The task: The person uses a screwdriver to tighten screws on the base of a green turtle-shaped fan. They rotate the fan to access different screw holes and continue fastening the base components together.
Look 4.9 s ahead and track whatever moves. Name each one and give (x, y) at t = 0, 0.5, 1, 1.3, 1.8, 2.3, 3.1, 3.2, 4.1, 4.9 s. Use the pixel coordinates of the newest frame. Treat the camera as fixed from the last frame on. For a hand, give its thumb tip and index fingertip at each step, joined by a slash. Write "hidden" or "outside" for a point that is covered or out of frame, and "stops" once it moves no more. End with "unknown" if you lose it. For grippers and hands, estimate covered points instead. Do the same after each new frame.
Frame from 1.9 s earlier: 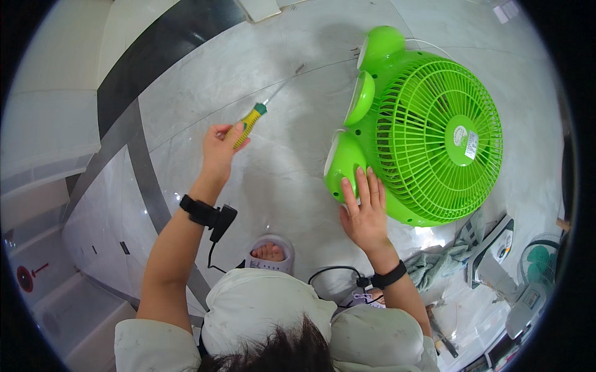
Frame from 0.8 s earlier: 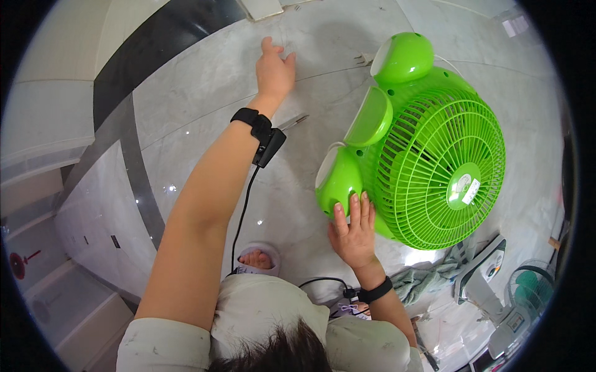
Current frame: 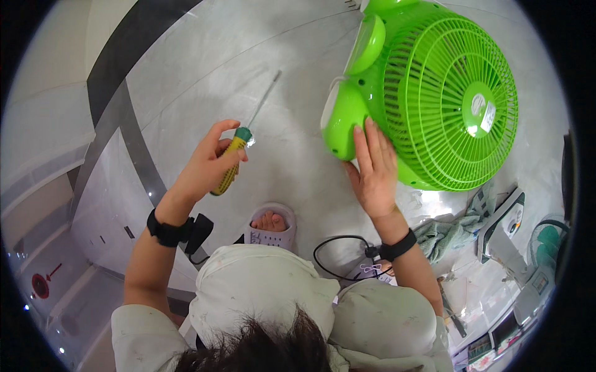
yellow and green screwdriver: (241, 139) (223, 183) (255, 153) (260, 143) (283, 109) (303, 120) (287, 109) (286, 107) (290, 98) (287, 95)
green turtle-shaped fan: (433, 95) (414, 93) (418, 88) (425, 88) (432, 91) (433, 94) (429, 94) (429, 94) (428, 98) (434, 90)
left hand: (239, 150)/(242, 131) (200, 214)/(205, 180) (197, 194)/(218, 165) (196, 188)/(223, 157) (285, 154)/(308, 117) (273, 160)/(311, 138) (228, 136)/(277, 122) (229, 128)/(278, 119) (262, 132)/(301, 43) (261, 110)/(304, 65)
right hand: (348, 162)/(357, 124) (347, 133)/(352, 89) (347, 133)/(354, 91) (343, 132)/(350, 91) (336, 137)/(342, 94) (334, 128)/(338, 95) (329, 119)/(335, 89) (330, 119)/(335, 88) (338, 119)/(340, 84) (339, 117)/(340, 83)

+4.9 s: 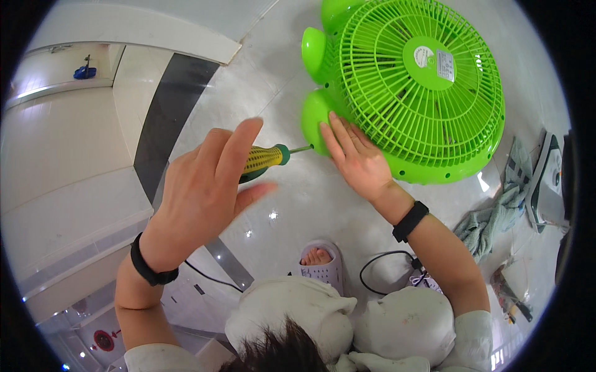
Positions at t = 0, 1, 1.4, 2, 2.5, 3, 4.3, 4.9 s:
yellow and green screwdriver: (270, 157) (277, 163) (267, 159) (270, 157) (268, 163) (270, 165) (282, 166) (274, 166)
left hand: (251, 175)/(261, 139) (255, 187)/(264, 143) (245, 188)/(240, 136) (258, 188)/(247, 124) (237, 184)/(256, 140) (241, 185)/(255, 145) (255, 191)/(273, 151) (247, 190)/(265, 149)

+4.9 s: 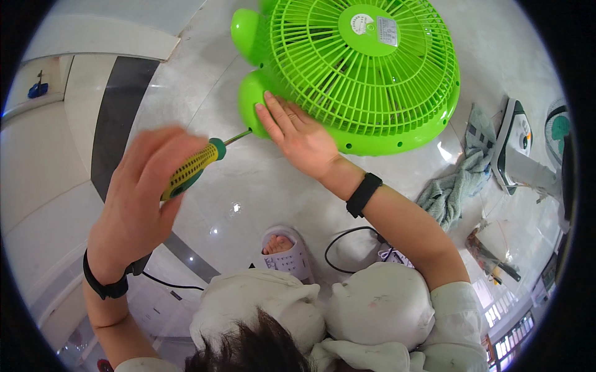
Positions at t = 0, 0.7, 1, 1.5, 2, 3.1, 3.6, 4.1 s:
yellow and green screwdriver: (205, 155) (210, 156) (213, 160) (200, 147) (187, 156) (215, 147) (129, 179) (171, 180)
green turtle-shaped fan: (354, 65) (356, 67) (352, 68) (352, 66) (345, 60) (342, 60) (339, 59) (335, 58)
left hand: (184, 185)/(189, 138) (189, 185)/(192, 130) (199, 186)/(205, 137) (181, 178)/(173, 123) (194, 169)/(173, 140) (209, 168)/(202, 131) (133, 190)/(101, 166) (180, 189)/(154, 170)
right hand: (283, 131)/(263, 104) (284, 132)/(264, 105) (283, 130)/(265, 104) (284, 131)/(265, 103) (288, 128)/(268, 102) (289, 132)/(269, 99) (292, 132)/(269, 99) (296, 134)/(276, 100)

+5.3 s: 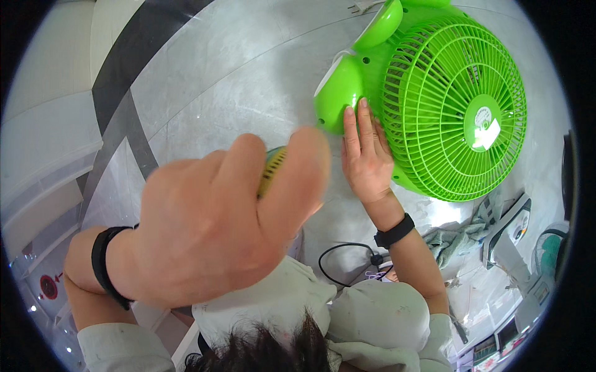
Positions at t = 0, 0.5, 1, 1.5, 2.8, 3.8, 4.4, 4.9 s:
yellow and green screwdriver: (273, 166) (296, 157) (288, 174) (298, 194) (310, 182) (222, 197) (246, 195) (271, 178)
green turtle-shaped fan: (436, 102) (436, 106) (440, 111) (440, 113) (441, 115) (435, 112) stops
left hand: (283, 201)/(297, 144) (280, 200)/(320, 147) (271, 202)/(292, 138) (279, 210)/(327, 199) (279, 194)/(321, 163) (229, 203)/(197, 192) (250, 205)/(223, 200) (269, 209)/(255, 205)
right hand: (353, 135)/(351, 106) (354, 134)/(352, 103) (354, 136)/(352, 105) (354, 136)/(354, 104) (355, 136)/(354, 105) (360, 138)/(358, 105) stops

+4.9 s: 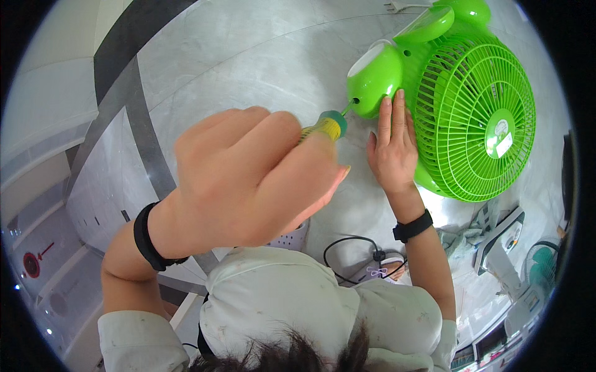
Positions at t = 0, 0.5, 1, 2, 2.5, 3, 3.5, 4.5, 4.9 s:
yellow and green screwdriver: (325, 129) (335, 135) (343, 140) (354, 170) (373, 104) (362, 145) (359, 103) (396, 112) (371, 109)
green turtle-shaped fan: (453, 107) (455, 109) (452, 110) (456, 112) (456, 115) (455, 119) stops
left hand: (309, 171)/(310, 155) (319, 174)/(337, 166) (325, 217)/(334, 206) (339, 180)/(357, 165) (322, 149)/(354, 103) (328, 162)/(405, 132) (288, 146)/(362, 108) (349, 131)/(414, 124) (318, 135)/(376, 116)
right hand: (383, 129)/(388, 94) (378, 132)/(386, 94) (376, 128)/(382, 94) (375, 124)/(384, 87) stops

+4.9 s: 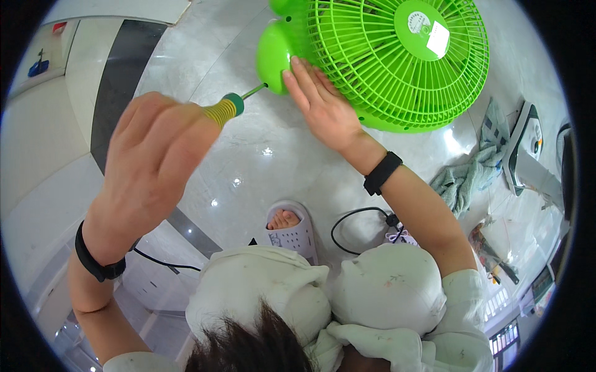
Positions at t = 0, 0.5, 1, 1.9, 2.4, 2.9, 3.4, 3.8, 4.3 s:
yellow and green screwdriver: (223, 111) (224, 118) (224, 122) (222, 116) (236, 119) (218, 127) (217, 135) (151, 161) (218, 192)
green turtle-shaped fan: (384, 52) (385, 55) (383, 55) (382, 50) (383, 54) (381, 51) (368, 41) (364, 40) (336, 45)
left hand: (207, 150)/(209, 120) (207, 155)/(202, 119) (202, 159)/(201, 123) (216, 144)/(207, 99) (227, 168)/(234, 119) (214, 148)/(218, 114) (216, 128)/(194, 120) (156, 160)/(132, 165) (233, 183)/(208, 176)
right hand: (307, 101)/(288, 70) (308, 100)/(290, 71) (306, 99)/(289, 70) (307, 99)/(289, 70) (307, 100)/(289, 69) (308, 98)/(289, 68) (315, 99)/(297, 71) (321, 101)/(301, 70) (313, 146)/(291, 100)

